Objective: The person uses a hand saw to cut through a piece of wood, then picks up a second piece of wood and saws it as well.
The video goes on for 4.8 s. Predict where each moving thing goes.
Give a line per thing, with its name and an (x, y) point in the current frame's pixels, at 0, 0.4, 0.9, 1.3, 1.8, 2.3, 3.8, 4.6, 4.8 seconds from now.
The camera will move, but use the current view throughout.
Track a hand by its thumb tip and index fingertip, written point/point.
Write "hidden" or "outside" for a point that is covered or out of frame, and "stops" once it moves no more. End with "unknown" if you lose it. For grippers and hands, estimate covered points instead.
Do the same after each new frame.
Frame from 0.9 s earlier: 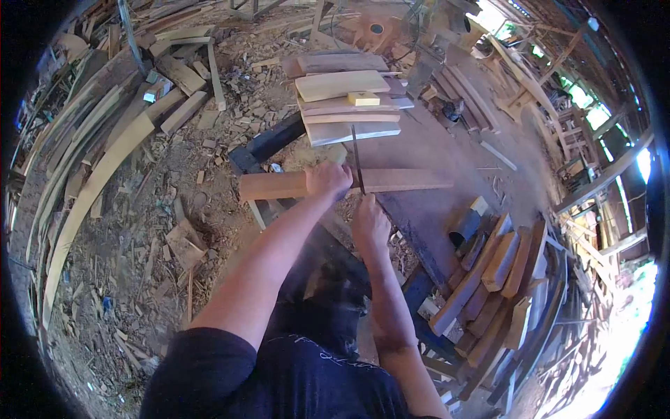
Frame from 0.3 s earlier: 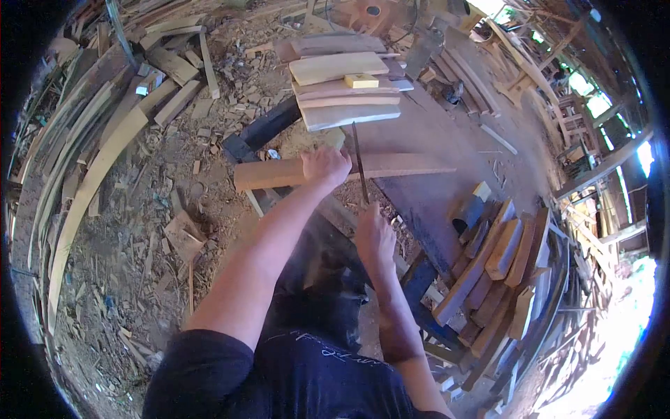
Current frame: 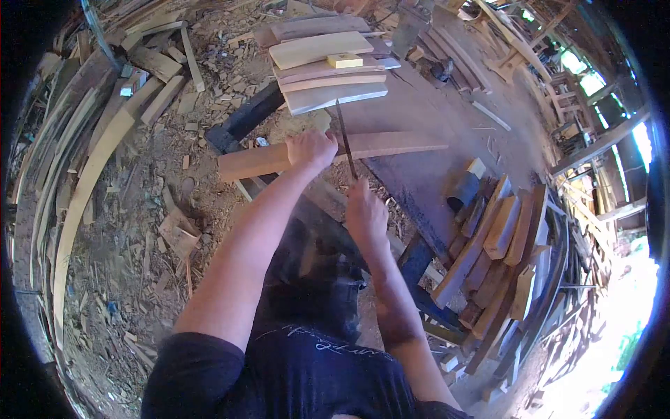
right hand: (351, 190)/(360, 192) (354, 199)/(362, 201) (349, 186)/(359, 188) (352, 186)/(358, 186) (350, 187)/(358, 186) (353, 205)/(361, 206) (353, 201)/(361, 198) (350, 192)/(358, 189) (351, 191)/(358, 190)

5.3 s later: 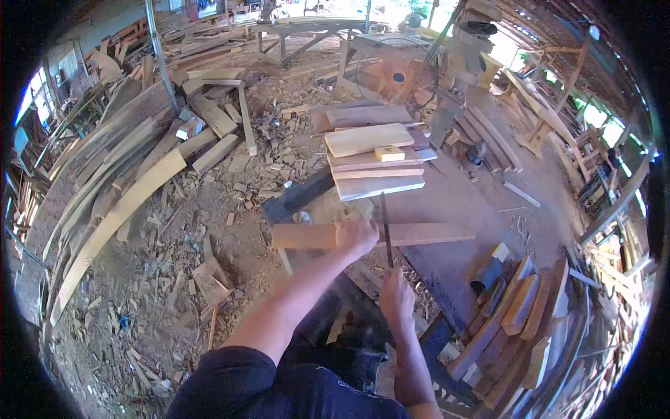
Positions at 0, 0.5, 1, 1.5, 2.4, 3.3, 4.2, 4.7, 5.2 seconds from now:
hand saw: (387, 237) (385, 219) (387, 237) (387, 234) (408, 249) (389, 257) (388, 256) (387, 257) (386, 244)
long tapered reddish-brown wooden plank: (374, 235) (374, 235) (373, 235) (373, 236) (380, 253) (382, 254) (380, 253) (375, 254) (374, 252)
left hand: (375, 222)/(363, 226) (372, 223)/(363, 226) (373, 221)/(363, 225) (374, 222)/(365, 231) (374, 263)/(375, 246) (381, 235)/(368, 246) stops
right hand: (389, 277)/(394, 278) (387, 259)/(393, 258) (390, 276)/(394, 276) (389, 272)/(397, 274) (402, 289)/(408, 294) (386, 299)/(390, 299) (387, 300)/(392, 298) (386, 300)/(391, 298) (384, 287)/(389, 288)

